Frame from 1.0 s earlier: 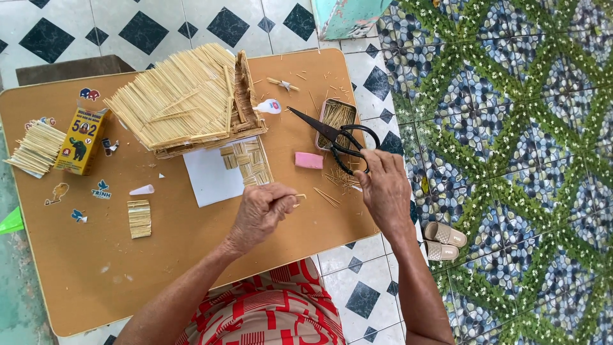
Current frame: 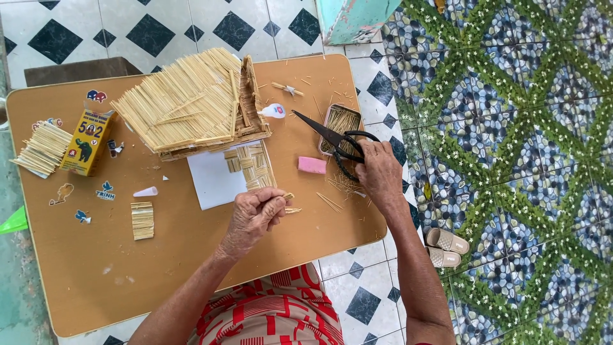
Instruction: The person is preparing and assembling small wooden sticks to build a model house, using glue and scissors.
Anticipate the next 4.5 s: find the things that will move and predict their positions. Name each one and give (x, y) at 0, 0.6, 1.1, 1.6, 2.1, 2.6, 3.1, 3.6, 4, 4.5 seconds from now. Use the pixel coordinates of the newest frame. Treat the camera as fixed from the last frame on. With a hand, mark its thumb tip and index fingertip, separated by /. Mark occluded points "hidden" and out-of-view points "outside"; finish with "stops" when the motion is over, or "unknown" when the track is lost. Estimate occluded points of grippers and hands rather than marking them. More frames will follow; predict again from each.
large black scissors: (336, 140) (389, 172) (342, 209) (321, 222) (316, 223) (312, 224) (339, 238) (324, 237) stops
small piece of joined wooden sticks: (287, 196) (290, 199) (310, 223) (309, 224) (307, 224) (305, 223) (303, 222) (300, 219) stops
left hand: (285, 197)/(290, 200) (288, 200)/(292, 203) (307, 221)/(310, 226) (311, 229)/(316, 224) (311, 224)/(310, 234) (307, 224)/(307, 232) (300, 224)/(309, 224) (295, 223)/(306, 220) (294, 223)/(302, 219) (298, 223)/(307, 221)
right hand: (361, 165)/(361, 142) (358, 201)/(365, 186) (312, 229)/(327, 208) (314, 228)/(326, 229) (328, 222)/(329, 226) (323, 221)/(326, 222) (318, 270)/(336, 233) (307, 264)/(332, 232) (306, 265)/(334, 230) (307, 268)/(325, 238)

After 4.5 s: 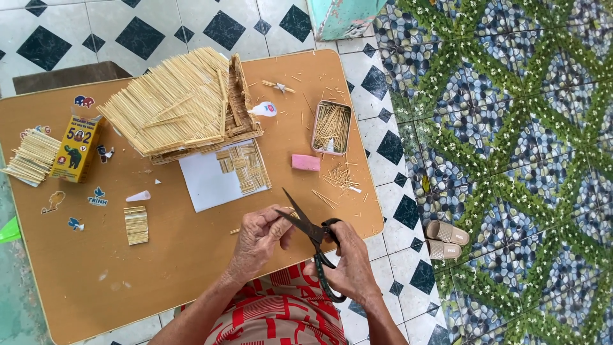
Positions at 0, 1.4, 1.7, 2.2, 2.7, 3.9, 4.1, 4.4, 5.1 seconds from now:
large black scissors: (316, 234) (330, 246) (333, 238) (316, 234) (317, 232) (315, 232) (316, 233) (317, 234) (320, 236)
small piece of joined wooden sticks: (292, 215) (278, 206) (288, 214) (290, 219) (289, 217) (287, 217) (288, 216) stops
left hand: (291, 220)/(300, 218) (273, 209)/(279, 208) (282, 217)/(293, 216) (285, 224)/(294, 221) (283, 222)/(294, 213) (280, 218)/(291, 215) (284, 219)/(294, 217) stops
right hand: (303, 265)/(320, 234) (323, 256)/(343, 245) (314, 271)/(334, 239) (303, 266)/(322, 227) (303, 264)/(326, 228) (301, 255)/(326, 233) (304, 252)/(327, 237) (303, 251)/(331, 241) (309, 249)/(336, 245)

